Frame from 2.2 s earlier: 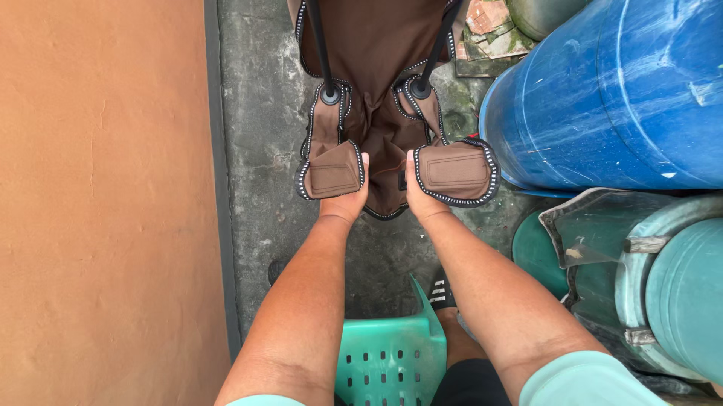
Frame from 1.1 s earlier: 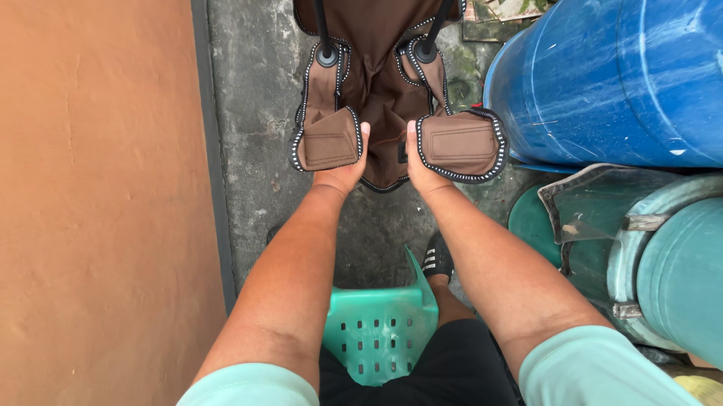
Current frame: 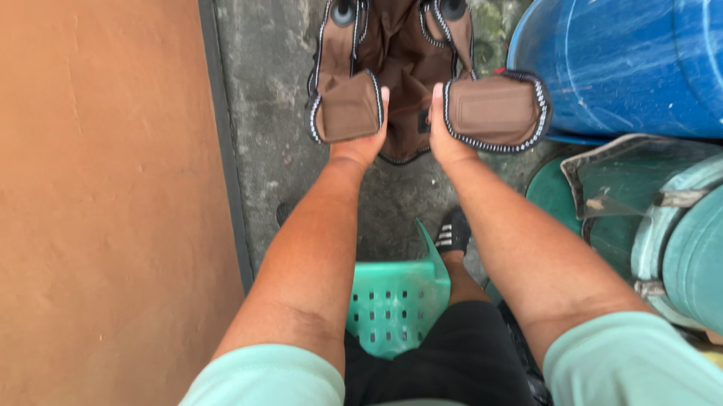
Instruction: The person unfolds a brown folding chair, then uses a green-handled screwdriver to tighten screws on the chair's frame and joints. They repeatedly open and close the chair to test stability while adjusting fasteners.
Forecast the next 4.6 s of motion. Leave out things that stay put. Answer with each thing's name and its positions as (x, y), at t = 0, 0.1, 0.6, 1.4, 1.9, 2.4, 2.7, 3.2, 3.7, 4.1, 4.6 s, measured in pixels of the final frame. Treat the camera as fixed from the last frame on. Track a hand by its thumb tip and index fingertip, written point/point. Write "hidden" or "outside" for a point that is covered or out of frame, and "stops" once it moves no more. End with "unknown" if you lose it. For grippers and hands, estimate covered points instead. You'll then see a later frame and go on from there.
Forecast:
brown folding camping chair: (404, 51) (402, 53) (403, 49) (400, 51) (406, 47) (408, 38) (405, 22) outside outside outside (414, 25)
left hand: (387, 92)/(367, 79) (387, 91)/(367, 76) (389, 89)/(371, 75) (379, 106)/(378, 89) (383, 98)/(379, 94) (388, 76)/(384, 65) (384, 48)/(372, 24) (376, 59)/(370, 43) (377, 57)/(374, 45) (371, 71)/(355, 50) (345, 51)/(332, 35)
right hand: (437, 86)/(434, 115) (436, 84)/(433, 115) (435, 79)/(432, 112) (433, 89)/(429, 118) (434, 92)/(432, 122) (439, 85)/(432, 103) (435, 54)/(432, 83) (441, 64)/(437, 85) (446, 61)/(439, 89) (449, 72)/(452, 60) (505, 45)/(486, 44)

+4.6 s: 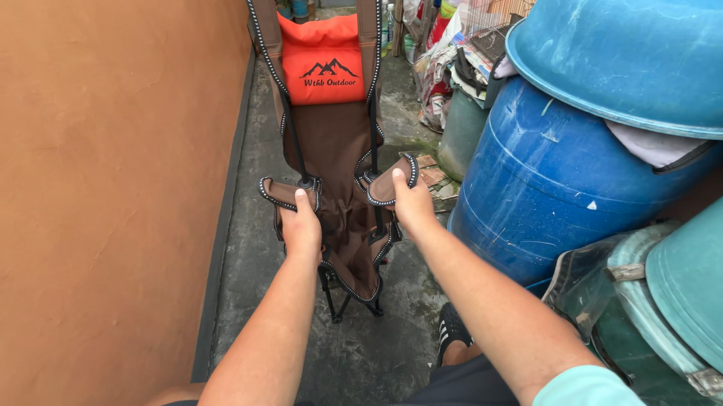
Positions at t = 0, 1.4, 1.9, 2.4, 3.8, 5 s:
brown folding camping chair: (339, 175) (328, 146) (313, 151) (327, 166) (326, 171) (330, 195)
left hand: (298, 193)/(294, 194) (324, 157)/(283, 140) (306, 171)/(275, 161) (279, 113)/(250, 118) (318, 198)/(313, 201) (321, 207)/(335, 206)
right hand: (396, 170)/(390, 177) (381, 106)/(381, 111) (361, 172)/(357, 166) (362, 284)/(382, 264) (349, 256)/(370, 251) (369, 234)/(385, 202)

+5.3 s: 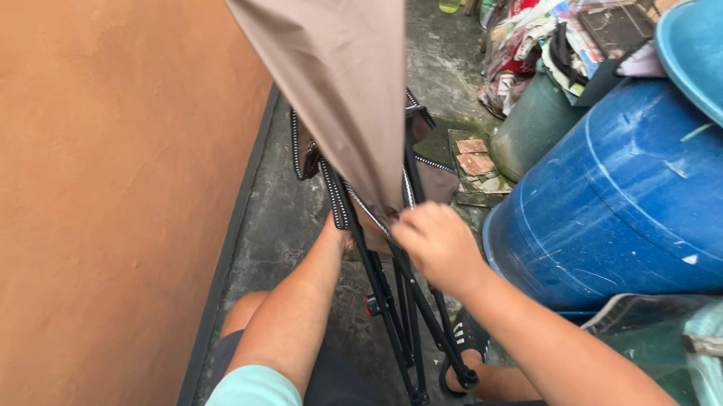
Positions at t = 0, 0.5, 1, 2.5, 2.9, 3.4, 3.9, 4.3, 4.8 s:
brown folding camping chair: (367, 180) (378, 188) (363, 185) (351, 184) (366, 175) (357, 171) (352, 179) (366, 182) (367, 182)
left hand: (356, 194)/(370, 194) (357, 181)/(381, 187) (331, 197)/(337, 183) (339, 208)/(318, 177) (344, 224)/(336, 201) (359, 207)/(364, 203) (358, 228)/(348, 206) (365, 227)/(364, 210) (353, 204)/(363, 194)
right hand: (407, 241)/(397, 227) (395, 271)/(383, 259) (382, 279)/(415, 238) (404, 302)/(425, 265) (407, 295)/(437, 260) (399, 304)/(434, 265) (470, 209)/(462, 196) (377, 340)/(366, 316) (387, 217)/(393, 200)

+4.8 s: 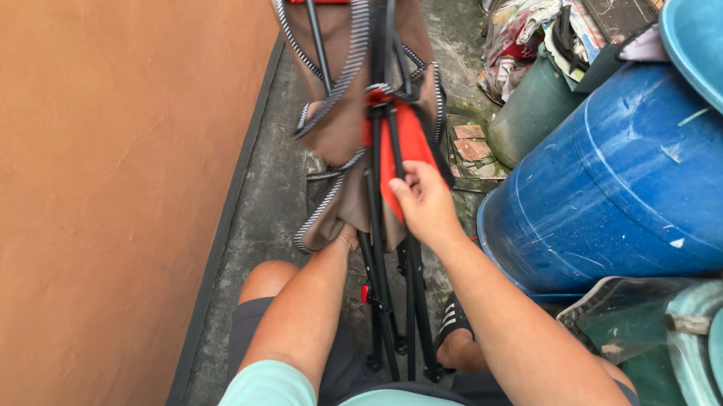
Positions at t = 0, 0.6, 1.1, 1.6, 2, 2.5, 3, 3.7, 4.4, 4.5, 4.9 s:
brown folding camping chair: (373, 152) (361, 161) (375, 155) (352, 168) (354, 173) (353, 174) (349, 164) (367, 159) (386, 148) (385, 153) (373, 168)
left hand: (358, 174)/(368, 167) (370, 179)/(371, 172) (365, 175)/(359, 169) (362, 179)/(353, 179) (361, 186)/(351, 184) (358, 186)/(355, 188) (351, 188)/(364, 189) (351, 182)/(362, 177) (357, 221)/(357, 210) (359, 231)/(358, 215) (398, 268)/(390, 240)
right hand: (391, 183)/(398, 167) (377, 104)/(381, 94) (415, 219)/(431, 203) (421, 258)/(427, 241) (417, 266)/(420, 247) (409, 272)/(414, 263) (435, 258)/(454, 231) (393, 249)/(415, 209) (397, 254)/(413, 210) (390, 254)/(416, 212) (384, 265)/(414, 223)

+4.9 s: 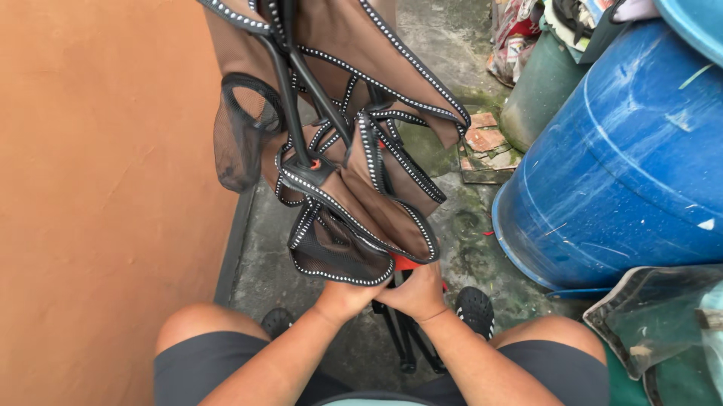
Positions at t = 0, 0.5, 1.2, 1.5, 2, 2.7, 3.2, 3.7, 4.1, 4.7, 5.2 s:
brown folding camping chair: (350, 175) (334, 155) (380, 144) (384, 161) (380, 180) (388, 187) (410, 204) (375, 205) (351, 186) (387, 156) (385, 164)
left hand: (387, 279)/(377, 249) (333, 213)/(340, 200) (381, 215)/(372, 191) (372, 233)/(357, 212) (299, 212)/(288, 179) (333, 141)/(326, 115) (211, 255)/(228, 229) (219, 250)/(244, 240) (204, 246)/(228, 240) (217, 219)/(246, 224) (202, 224)/(232, 230)
right hand: (367, 279)/(394, 232) (359, 254)/(397, 221) (391, 186)/(409, 158) (394, 212)/(402, 195) (414, 215)/(439, 176) (485, 125)/(480, 126) (606, 247)/(572, 234) (520, 208)/(493, 203) (546, 227)/(521, 220) (573, 227)/(550, 216) (575, 239)/(548, 226)

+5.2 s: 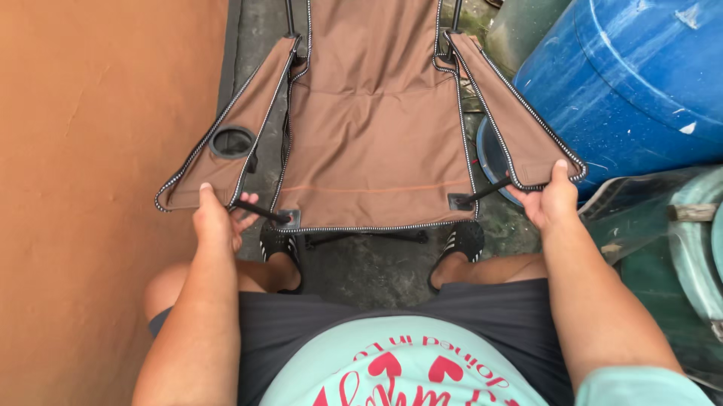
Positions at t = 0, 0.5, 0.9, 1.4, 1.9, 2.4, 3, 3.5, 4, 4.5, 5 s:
brown folding camping chair: (375, 107) (363, 108) (370, 109) (376, 124) (378, 118) (374, 112) (375, 117) (378, 121) (376, 121) (374, 129) (376, 116)
left hand: (203, 184)/(233, 189) (349, 228)/(341, 211) (347, 188)/(325, 157) (359, 141)/(343, 107) (371, 235)/(365, 213) (287, 218)/(293, 227) (295, 220)/(282, 213) (327, 200)/(310, 173) (336, 221)/(311, 197) (342, 160)/(318, 131) (358, 217)/(364, 216)
right hand: (561, 161)/(536, 153) (420, 220)/(425, 211) (393, 178)/(415, 149) (380, 152)/(386, 118) (374, 240)/(370, 217) (468, 221)/(466, 225) (464, 211)/(471, 208) (421, 227)/(429, 213) (409, 221)/(431, 194) (407, 162)/(430, 130) (387, 222)/(388, 217)

